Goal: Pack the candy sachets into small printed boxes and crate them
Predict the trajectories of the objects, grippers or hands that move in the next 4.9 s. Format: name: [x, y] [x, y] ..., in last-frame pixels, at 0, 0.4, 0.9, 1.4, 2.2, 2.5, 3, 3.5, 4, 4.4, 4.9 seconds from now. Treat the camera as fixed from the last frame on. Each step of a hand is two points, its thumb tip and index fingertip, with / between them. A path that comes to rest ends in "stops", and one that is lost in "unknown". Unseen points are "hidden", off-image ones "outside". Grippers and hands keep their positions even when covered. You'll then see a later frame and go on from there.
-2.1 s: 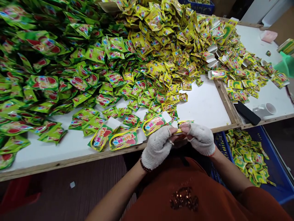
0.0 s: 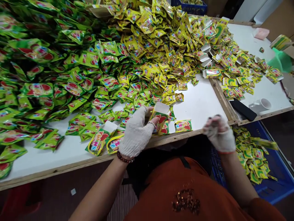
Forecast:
yellow-green printed candy box: [159, 117] [168, 132] [167, 132] [169, 142] hidden hidden hidden hidden hidden hidden hidden
yellow-green printed candy box: hidden hidden hidden [156, 128] [160, 130] [165, 127] [163, 129] [164, 131] [165, 132] [190, 120] hidden
left hand: [159, 118]/[155, 110] [164, 134]/[163, 126] [164, 132]/[166, 126] [166, 137]/[170, 134] [161, 130]/[161, 121] [160, 128]/[156, 118] [157, 127]/[160, 125] [159, 127]/[161, 126] [159, 133]/[164, 129] [159, 124]/[161, 122] [163, 129]/[162, 123]
right hand: [203, 125]/[201, 121] [173, 129]/[173, 125] [175, 130]/[167, 127] [174, 135]/[169, 134] [178, 127]/[175, 128] [169, 128]/[174, 123] [168, 128]/[166, 121] [168, 127]/[163, 126] [171, 131]/[164, 129] [200, 114]/[202, 111] [175, 131]/[175, 134]

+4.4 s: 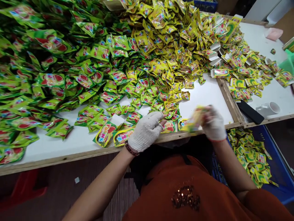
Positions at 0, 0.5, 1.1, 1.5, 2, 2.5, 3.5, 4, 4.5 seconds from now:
small green printed candy box: [184, 125] [189, 123] [203, 96] stops
yellow-green printed candy box: [123, 137] [123, 137] [123, 137] [123, 137] [123, 137] [123, 137] [163, 125] [163, 124] [164, 128]
left hand: [166, 121]/[167, 118] [168, 126]/[168, 120] [166, 124]/[167, 120] [167, 119]/[167, 115] [170, 123]/[170, 123] [165, 128]/[170, 124] [159, 127]/[155, 120] [159, 123]/[159, 123] [161, 124]/[163, 125]
right hand: [207, 113]/[211, 110] [181, 129]/[180, 132] [174, 121]/[173, 117] [176, 119]/[175, 115] [175, 122]/[172, 122] [182, 127]/[176, 125] [167, 126]/[171, 121] [170, 122]/[167, 122] [169, 126]/[165, 124]

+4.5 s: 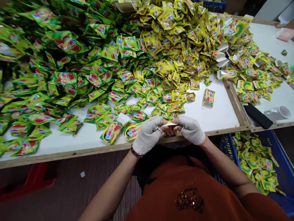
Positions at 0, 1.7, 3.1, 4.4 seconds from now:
yellow-green printed candy box: [133, 131] [169, 124] [168, 128] hidden
yellow-green printed candy box: [113, 131] [113, 131] [113, 131] [121, 124]
left hand: [167, 125]/[168, 125] [166, 128]/[160, 117] [164, 123]/[166, 125] [123, 123]/[117, 123]
right hand: [174, 126]/[170, 124] [172, 125]/[175, 120] [172, 124]/[169, 124] [213, 120]/[203, 123]

